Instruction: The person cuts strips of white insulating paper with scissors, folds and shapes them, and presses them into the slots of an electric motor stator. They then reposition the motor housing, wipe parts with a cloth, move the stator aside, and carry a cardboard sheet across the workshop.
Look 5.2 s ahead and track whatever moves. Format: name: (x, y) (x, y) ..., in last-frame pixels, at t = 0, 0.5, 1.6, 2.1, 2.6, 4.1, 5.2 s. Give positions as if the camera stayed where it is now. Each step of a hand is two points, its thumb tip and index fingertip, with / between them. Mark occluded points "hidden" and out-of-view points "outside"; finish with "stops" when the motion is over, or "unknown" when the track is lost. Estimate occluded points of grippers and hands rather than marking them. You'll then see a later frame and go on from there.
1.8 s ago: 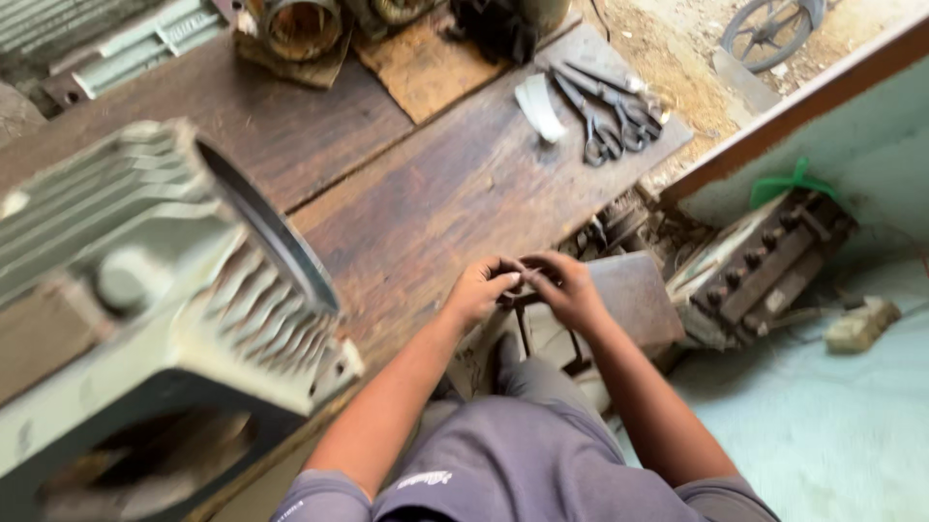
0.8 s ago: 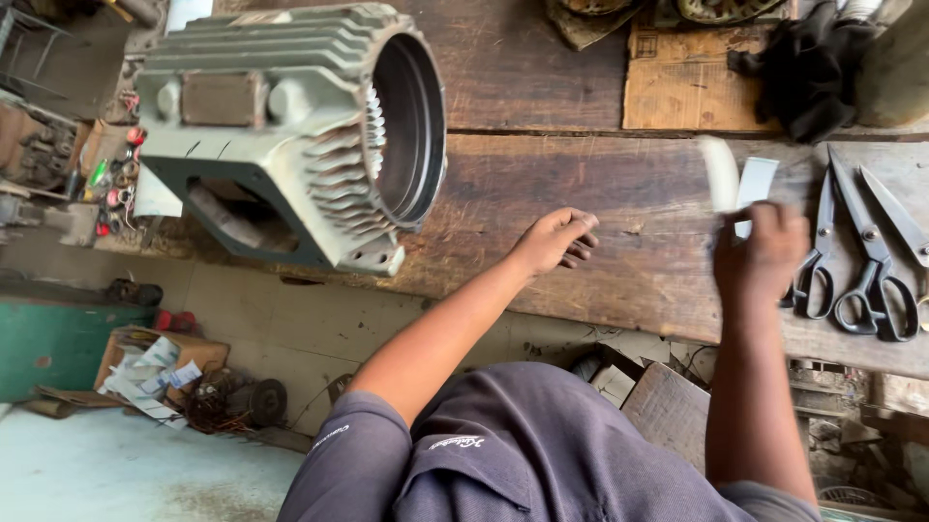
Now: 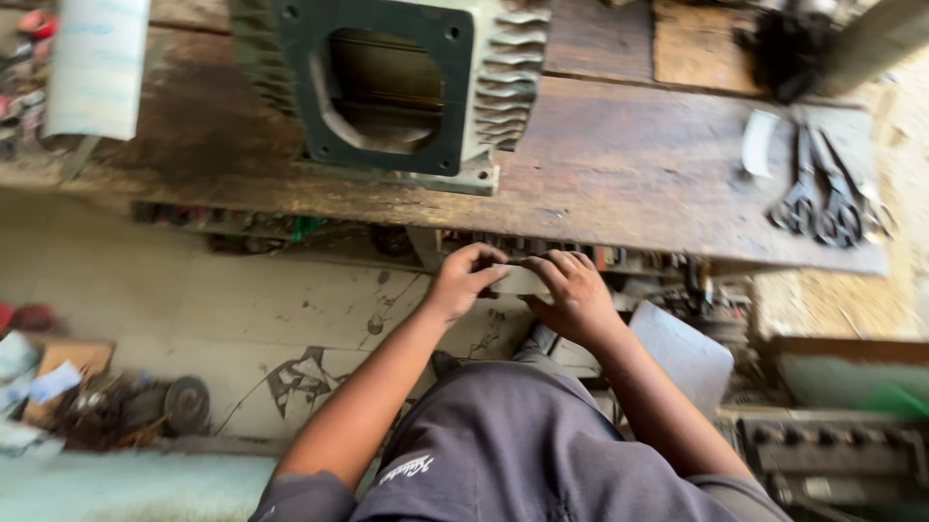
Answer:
white insulating paper strip: (523, 281) (546, 288) (589, 166) (589, 152) (586, 144) (613, 156) (583, 248)
left hand: (505, 269)/(503, 261) (524, 271)/(524, 268) (502, 219)/(499, 215) (500, 210)/(498, 205) (493, 209)/(488, 200) (537, 180)/(541, 178) (566, 238)/(567, 229)
right hand: (530, 301)/(527, 262) (539, 309)/(545, 266) (550, 220)/(540, 184) (551, 198)/(542, 166) (547, 190)/(539, 160) (576, 190)/(576, 149) (567, 265)/(583, 229)

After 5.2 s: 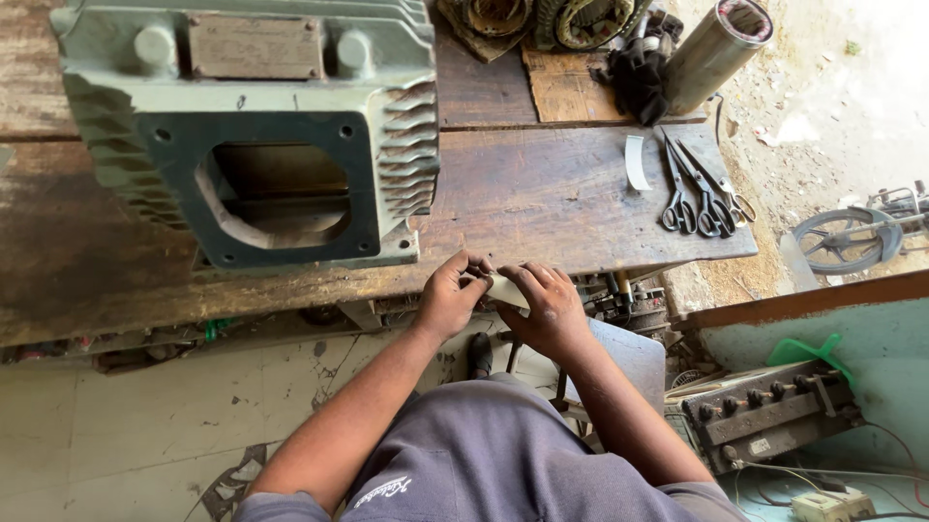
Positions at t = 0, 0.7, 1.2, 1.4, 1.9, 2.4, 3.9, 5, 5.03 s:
white insulating paper strip: (508, 291) (493, 286) (498, 291) (499, 293) (507, 290) (513, 294) (507, 248) (391, 153) (389, 155)
left hand: (490, 280)/(489, 271) (479, 278)/(477, 270) (473, 280)/(476, 275) (478, 281)/(481, 278) (480, 295)/(480, 281) (476, 275)/(477, 274) (486, 255)/(487, 240) (449, 280)/(441, 268) (449, 282)/(440, 270)
right hand: (498, 308)/(503, 271) (482, 305)/(486, 271) (482, 300)/(489, 274) (490, 299)/(492, 279) (496, 300)/(505, 277) (489, 294)/(484, 283) (497, 257)/(497, 239) (333, 180)/(323, 158) (332, 181)/(321, 159)

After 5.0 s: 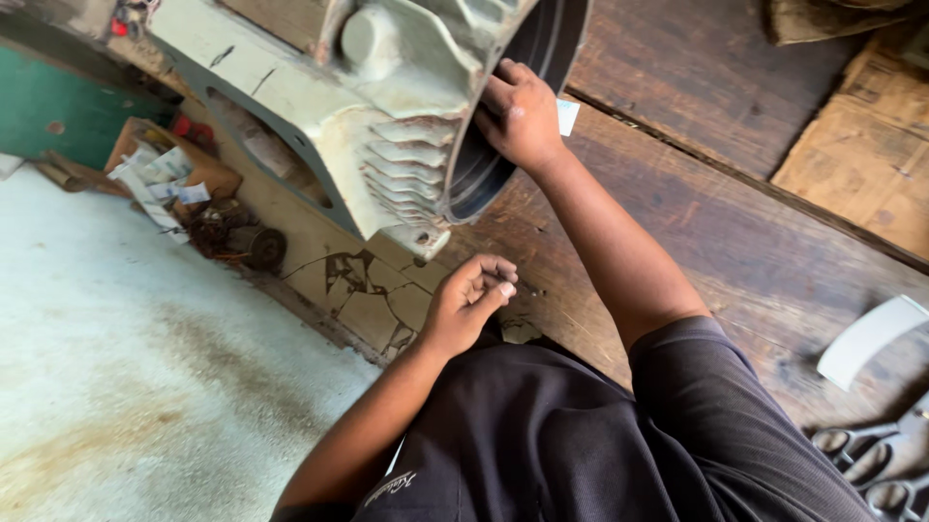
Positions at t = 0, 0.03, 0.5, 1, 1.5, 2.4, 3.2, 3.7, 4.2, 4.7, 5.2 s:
white insulating paper strip: (559, 115) (557, 115) (558, 106) (552, 140) (551, 146) (553, 141) hidden hidden (482, 114) stops
left hand: (505, 289)/(509, 271) (502, 291)/(506, 273) (502, 293)/(505, 281) (507, 291)/(509, 281) (506, 290)/(509, 278) (516, 286)/(518, 275) (523, 271)/(525, 259) (513, 262)/(515, 251) (520, 265)/(522, 254) stops
right hand: (477, 113)/(477, 84) (476, 113)/(475, 84) (469, 116)/(471, 80) (482, 97)/(496, 84) (474, 119)/(479, 103) (482, 129)/(476, 110) (492, 138)/(494, 131) (488, 134)/(490, 121) (486, 141)/(497, 118) (475, 131)/(479, 117) (488, 114)/(496, 99)

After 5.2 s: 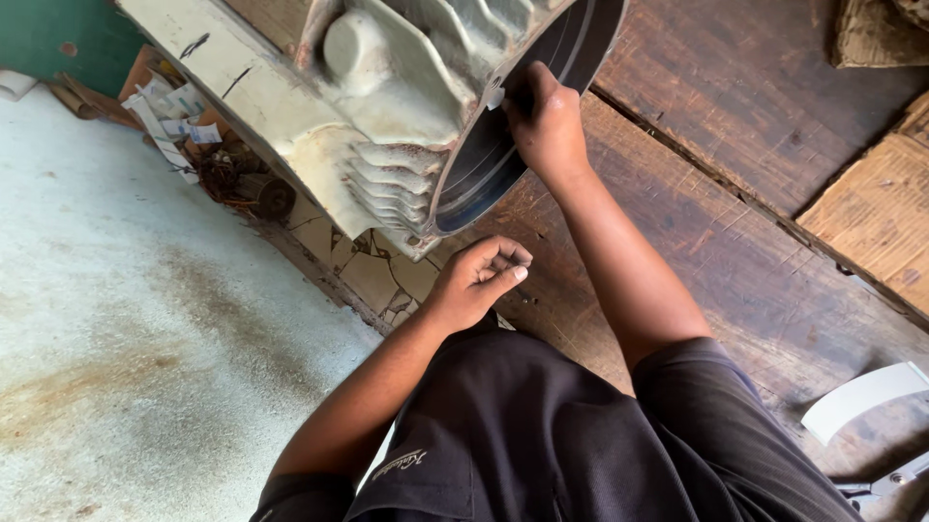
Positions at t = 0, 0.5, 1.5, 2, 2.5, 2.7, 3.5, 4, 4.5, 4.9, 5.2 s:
left hand: (522, 274)/(524, 263) (518, 279)/(522, 266) (518, 279)/(521, 267) (520, 278)/(521, 267) (532, 274)/(533, 262) (536, 273)/(537, 262) (520, 282)/(521, 271) (502, 287)/(503, 274) (491, 288)/(492, 277) (370, 274)/(385, 262) (268, 212)/(293, 206)
right hand: (507, 102)/(519, 86) (512, 98)/(510, 82) (511, 113)/(502, 99) (512, 110)/(504, 82) (510, 109)/(500, 82) (509, 111)/(496, 89) (505, 106)/(495, 74) (510, 88)/(509, 62) (515, 77)/(509, 52) (413, 286)/(418, 287) (240, 259)/(232, 242)

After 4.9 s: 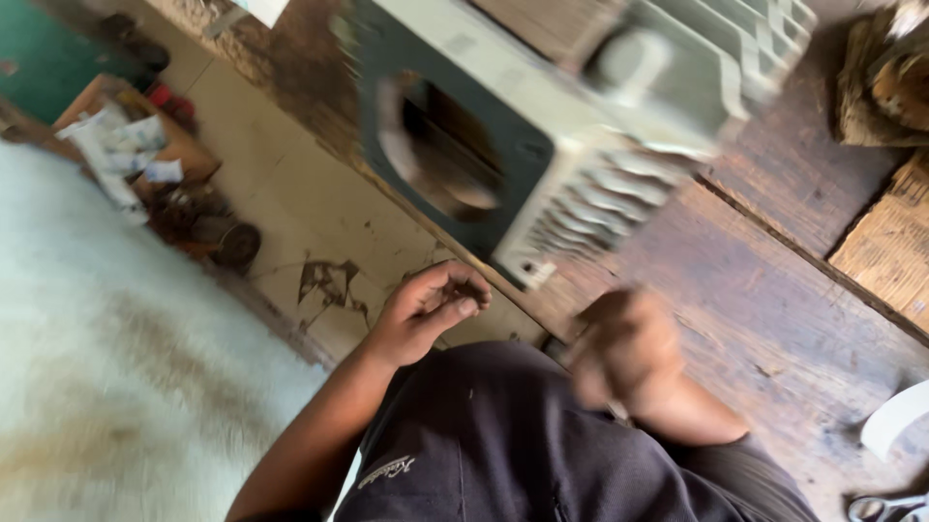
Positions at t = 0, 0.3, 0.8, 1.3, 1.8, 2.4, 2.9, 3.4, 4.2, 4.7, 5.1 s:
left hand: (471, 303)/(481, 293) (355, 239)/(379, 235) (376, 111)/(388, 113) (554, 118)/(556, 133) (594, 214)/(578, 217) (596, 189)/(581, 206) (605, 199)/(588, 215) (591, 199)/(584, 210) (583, 181)/(579, 192) (592, 199)/(580, 209) (596, 180)/(575, 196)
right hand: (557, 308)/(571, 307) (329, 286)/(329, 267) (312, 172)/(313, 128) (377, 107)/(397, 79) (391, 126)/(412, 114) (387, 119)/(407, 102) (389, 123)/(410, 103) (392, 124)/(411, 112) stops

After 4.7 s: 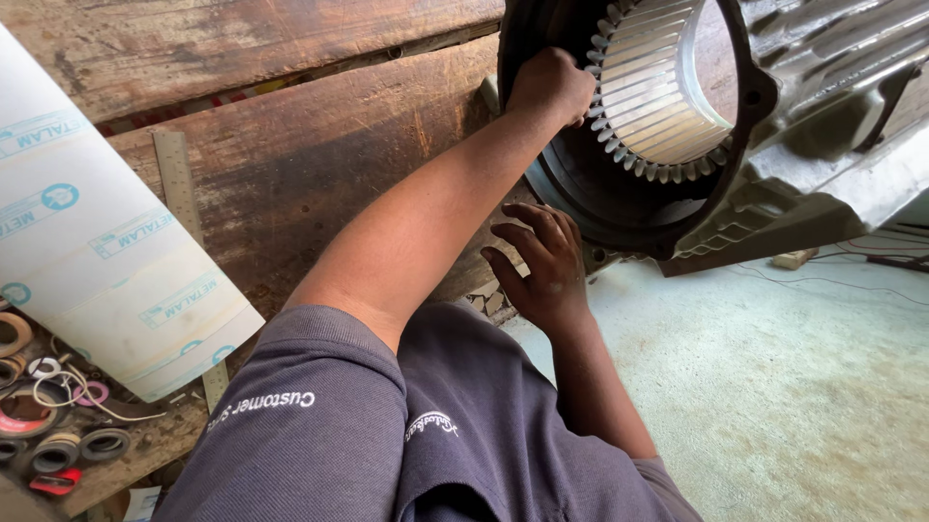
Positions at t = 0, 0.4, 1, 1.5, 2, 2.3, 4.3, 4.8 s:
grey-green finned motor stator housing: (733, 94) (733, 94) (733, 94) (733, 94) (733, 94) (733, 94) hidden (736, 72)
black metal flanged hub: hidden hidden hidden hidden hidden hidden (603, 195) (712, 63)
left hand: (578, 84)/(575, 101) (587, 72)/(581, 100) (578, 84)/(571, 84) (584, 82)/(574, 90) (730, 233)/(720, 204) (892, 242)/outside unknown
right hand: (486, 252)/(498, 228) (489, 248)/(498, 225) (489, 243)/(501, 223) (503, 265)/(515, 242) (822, 247)/(868, 242) (798, 162)/(904, 130) (569, 194)/(573, 160) (693, 73)/(724, 47)

